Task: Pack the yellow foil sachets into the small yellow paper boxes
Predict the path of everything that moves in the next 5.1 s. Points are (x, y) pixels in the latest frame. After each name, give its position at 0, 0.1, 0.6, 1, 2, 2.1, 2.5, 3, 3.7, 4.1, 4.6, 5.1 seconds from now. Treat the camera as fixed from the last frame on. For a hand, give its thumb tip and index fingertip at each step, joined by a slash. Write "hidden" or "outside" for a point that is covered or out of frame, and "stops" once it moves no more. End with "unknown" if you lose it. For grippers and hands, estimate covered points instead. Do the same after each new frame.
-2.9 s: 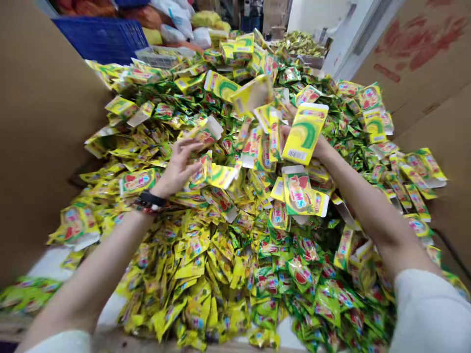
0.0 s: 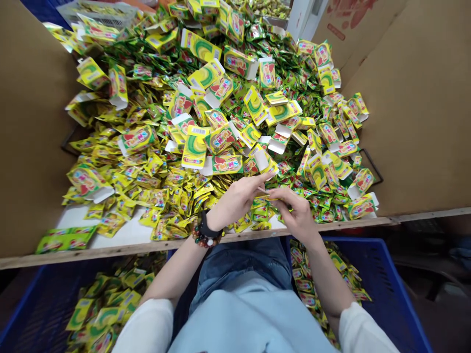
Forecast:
small yellow paper box: hidden hidden (258, 212) (262, 225) (265, 227) (266, 229) (261, 228) (255, 228) (261, 228) hidden hidden hidden
bunch of foil sachets: (263, 193) (265, 194) (273, 206) (269, 209) hidden hidden hidden hidden hidden hidden hidden hidden
left hand: (256, 191)/(275, 176) (259, 195)/(268, 174) (256, 219)/(263, 194) (267, 231)/(264, 208) (269, 234)/(267, 211) (269, 234)/(267, 213) (266, 230)/(262, 211) (265, 233)/(256, 215) (265, 238)/(259, 214) (244, 221)/(247, 219) (267, 221)/(265, 215) (264, 219)/(256, 227)
right hand: (277, 202)/(267, 202) (277, 199)/(270, 198) (281, 205)/(274, 203) (269, 211)/(264, 202) (272, 221)/(270, 207) (273, 219)/(273, 204) (265, 223)/(259, 218) (254, 232)/(249, 217) (270, 237)/(260, 224) (270, 225)/(271, 220) (272, 217)/(273, 218) (267, 218)/(270, 211)

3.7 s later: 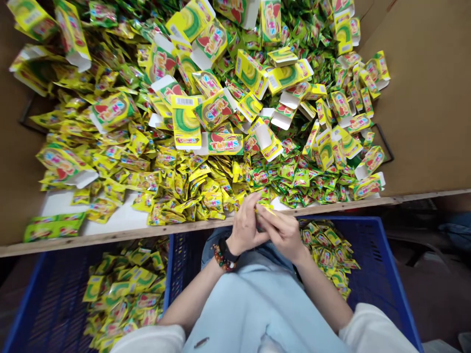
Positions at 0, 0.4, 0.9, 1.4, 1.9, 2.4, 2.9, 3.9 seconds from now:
small yellow paper box: (223, 144) (223, 144) (223, 144) (223, 144) (223, 144) (223, 144) (233, 151) (275, 208)
bunch of foil sachets: hidden hidden (271, 202) (268, 200) (295, 198) (269, 196) (292, 197) hidden
left hand: (267, 222)/(261, 198) (244, 205)/(247, 203) (270, 205)/(266, 199) (266, 203)/(257, 211) (257, 180)/(259, 176) (261, 203)/(264, 192) (224, 147)/(226, 150) (279, 211)/(274, 185)
right hand: (273, 221)/(262, 208) (271, 208)/(272, 202) (275, 200)/(276, 201) (269, 201)/(273, 193) (284, 198)/(290, 194) (271, 197)/(272, 198) (287, 196)/(286, 195) (283, 194)/(272, 194)

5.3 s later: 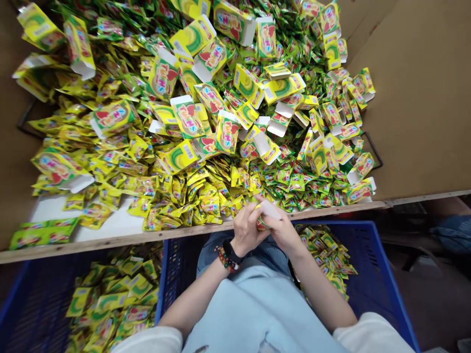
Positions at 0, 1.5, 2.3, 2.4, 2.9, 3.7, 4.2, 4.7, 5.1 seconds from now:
small yellow paper box: (227, 132) (227, 132) (227, 132) (228, 130) (256, 183) (260, 209) (259, 212) (261, 212) hidden
bunch of foil sachets: hidden (259, 199) (283, 196) (284, 198) (288, 175) hidden hidden hidden hidden
left hand: (269, 225)/(263, 207) (246, 184)/(250, 185) (249, 162)/(240, 163) (243, 141)/(223, 125) (255, 192)/(249, 170) (267, 217)/(256, 196) (266, 217)/(259, 195) (267, 219)/(264, 199) (238, 183)/(247, 174)
right hand: (261, 212)/(258, 192) (259, 197)/(260, 201) (277, 198)/(276, 195) (278, 199)/(276, 196) (297, 178)/(297, 176) (268, 209)/(268, 190) (261, 207)/(257, 196) (265, 220)/(260, 203) (295, 199)/(288, 185)

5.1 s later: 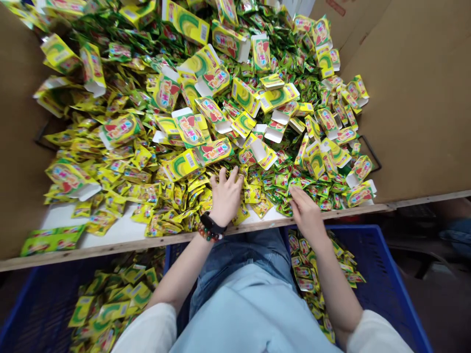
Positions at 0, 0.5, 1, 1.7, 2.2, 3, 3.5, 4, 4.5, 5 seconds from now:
small yellow paper box: hidden hidden (249, 157) (269, 176) (265, 207) (265, 220) (259, 220) hidden hidden hidden
bunch of foil sachets: (291, 190) (281, 187) (257, 187) (296, 184) (275, 196) hidden hidden hidden hidden hidden
left hand: (237, 189)/(246, 180) (238, 182)/(246, 177) (246, 186)/(248, 182) (264, 185)/(264, 162) (266, 212)/(262, 195) (270, 225)/(263, 208) (265, 222)/(259, 203) (247, 203)/(253, 193) (243, 191)/(246, 193) (253, 197)/(262, 187)
right hand: (294, 203)/(286, 189) (283, 186)/(280, 184) (259, 186)/(257, 184) (301, 190)/(295, 184) (281, 196)/(267, 189) (266, 215)/(268, 192) (259, 219)/(252, 207) (297, 228)/(295, 224) (270, 192)/(266, 194) (272, 203)/(274, 199)

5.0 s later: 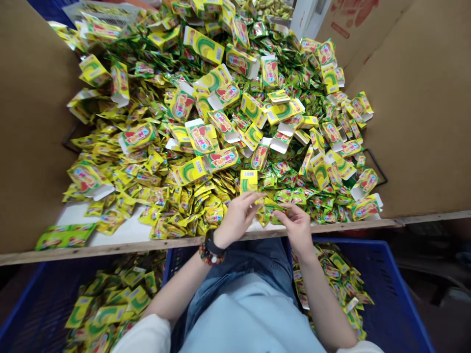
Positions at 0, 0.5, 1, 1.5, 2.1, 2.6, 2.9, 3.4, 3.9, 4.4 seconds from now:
small yellow paper box: (249, 182) (257, 181) (266, 216) (258, 228) (257, 225) (257, 224) (255, 223) hidden hidden hidden
bunch of foil sachets: (271, 206) (297, 205) (277, 207) hidden hidden hidden hidden hidden hidden hidden
bunch of foil sachets: hidden hidden hidden hidden hidden hidden hidden (292, 208) (270, 197) (260, 209)
left hand: (258, 204)/(266, 195) (252, 187)/(265, 178) (266, 223)/(268, 203) (267, 232)/(263, 211) (268, 235)/(259, 215) (267, 233)/(261, 210) (260, 232)/(261, 216) (261, 208)/(255, 195) (257, 205)/(261, 199) (263, 210)/(259, 200)
right hand: (276, 212)/(278, 208) (300, 209)/(297, 203) (284, 209)/(274, 207) (266, 222)/(262, 224) (259, 232)/(255, 214) (262, 225)/(254, 213) (257, 234)/(249, 218) (298, 220)/(288, 208) (275, 197)/(267, 194) (266, 211)/(261, 203)

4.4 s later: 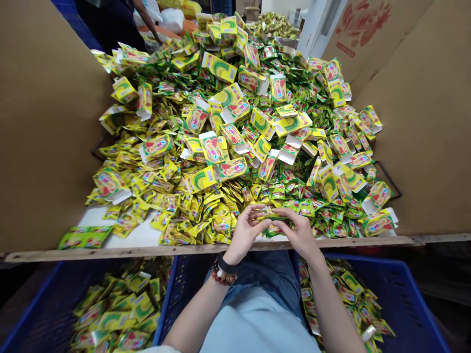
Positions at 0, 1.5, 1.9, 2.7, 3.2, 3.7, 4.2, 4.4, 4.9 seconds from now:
small yellow paper box: (211, 147) (269, 223) (270, 238) (267, 239) (268, 237) (269, 237) (267, 242) hidden hidden
bunch of foil sachets: (268, 219) (282, 213) (276, 225) hidden hidden hidden hidden hidden hidden
left hand: (272, 219)/(267, 209) (269, 235)/(269, 207) (269, 248)/(270, 221) (274, 247)/(267, 224) (275, 248)/(259, 224) (271, 245)/(267, 222) (274, 251)/(269, 225) (231, 231)/(233, 215) (226, 217)/(227, 217)
right hand: (274, 220)/(270, 212) (289, 209)/(284, 208) (283, 228)/(272, 223) (271, 225)/(266, 219) (274, 235)/(289, 206) (266, 239)/(261, 226) (275, 249)/(267, 233) (318, 255)/(313, 249) (289, 206)/(286, 200)

